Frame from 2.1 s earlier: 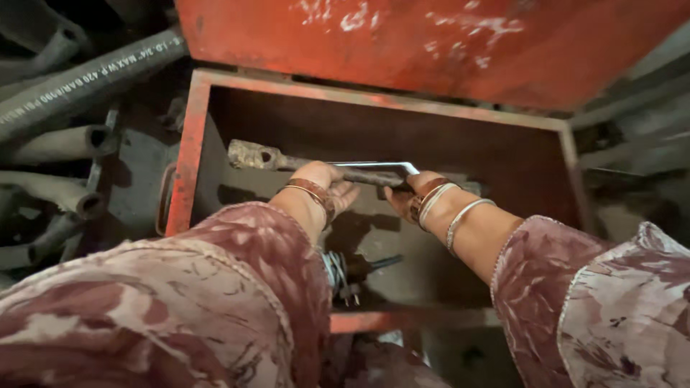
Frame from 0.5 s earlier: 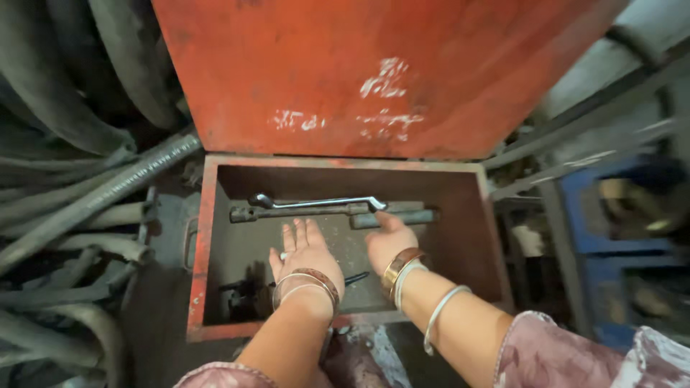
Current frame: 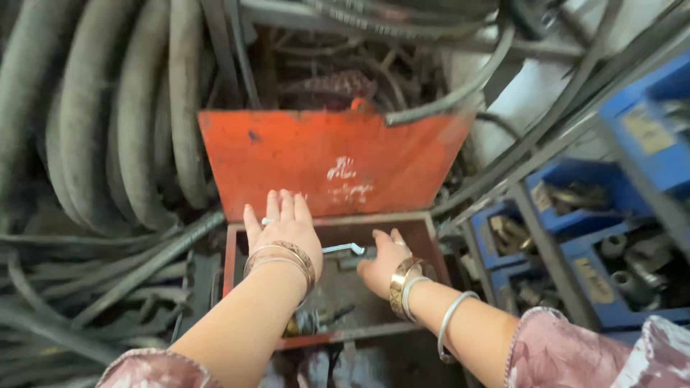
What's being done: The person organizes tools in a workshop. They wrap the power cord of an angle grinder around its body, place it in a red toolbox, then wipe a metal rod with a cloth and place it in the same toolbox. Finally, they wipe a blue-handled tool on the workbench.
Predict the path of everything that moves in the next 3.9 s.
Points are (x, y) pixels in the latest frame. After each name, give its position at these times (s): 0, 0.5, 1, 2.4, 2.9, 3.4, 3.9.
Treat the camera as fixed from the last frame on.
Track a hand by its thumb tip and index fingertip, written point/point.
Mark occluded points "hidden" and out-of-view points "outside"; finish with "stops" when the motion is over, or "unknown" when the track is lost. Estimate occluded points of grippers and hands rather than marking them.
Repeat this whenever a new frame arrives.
left hand: (300, 241)/(293, 193) (308, 234)/(319, 166) outside/(365, 331) unknown
right hand: (362, 265)/(377, 230) (384, 253)/(404, 226) outside unknown

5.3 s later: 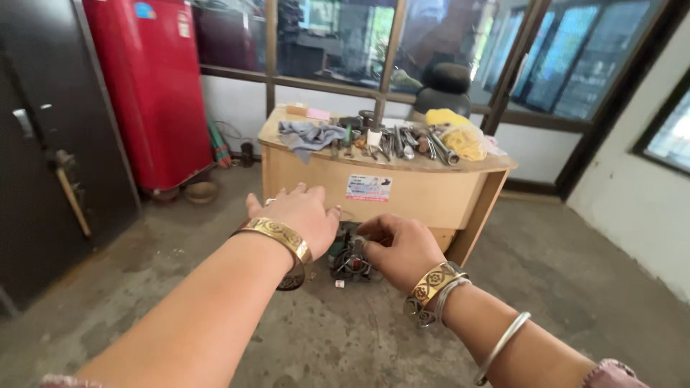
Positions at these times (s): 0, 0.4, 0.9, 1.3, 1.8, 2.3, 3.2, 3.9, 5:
grey-blue cloth: (309, 136) (309, 136) (309, 136) (309, 143) (309, 151) (330, 136) (343, 118) (336, 122) (304, 150)
blue-handled tool: hidden hidden (317, 122) (317, 122) (317, 122) (317, 122) (317, 122) (313, 128) (301, 126)
left hand: (331, 214)/(314, 204) (320, 146)/(310, 142) (298, 116)/(291, 117) (304, 128)/(298, 116) (297, 146)/(296, 139) (323, 99)/(328, 109) (322, 138)/(316, 136) (314, 138)/(311, 141) (301, 143)/(283, 140)
right hand: (366, 246)/(365, 235) (343, 166)/(343, 164) (316, 133)/(314, 134) (319, 123)/(318, 124) (316, 132)/(322, 125) (324, 113)/(332, 103) (345, 95)/(357, 94) (335, 100)/(349, 97) (308, 145)/(298, 140)

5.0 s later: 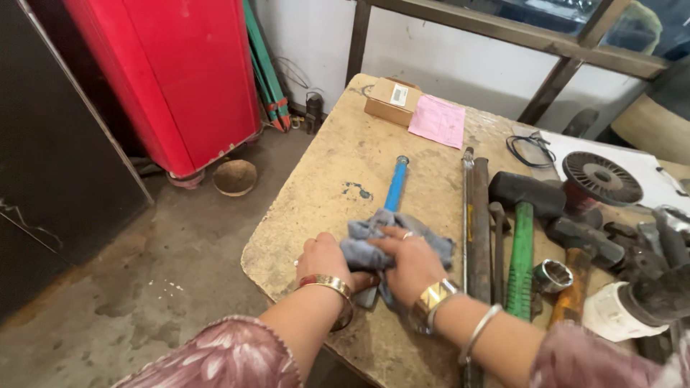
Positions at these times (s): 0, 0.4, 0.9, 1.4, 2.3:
grey-blue cloth: (386, 239) (408, 218) (454, 250) (429, 234) (424, 87)
blue-handled tool: (391, 205) (377, 243) (389, 209) (401, 180) (389, 234)
left hand: (374, 283)/(329, 246) (353, 269)/(330, 249) (390, 249)/(366, 224) (401, 200)/(400, 214) (394, 135)/(344, 60)
right hand: (394, 267)/(372, 240) (399, 243)/(377, 214) (470, 229)/(482, 203) (431, 186)/(452, 176) outside/(465, 27)

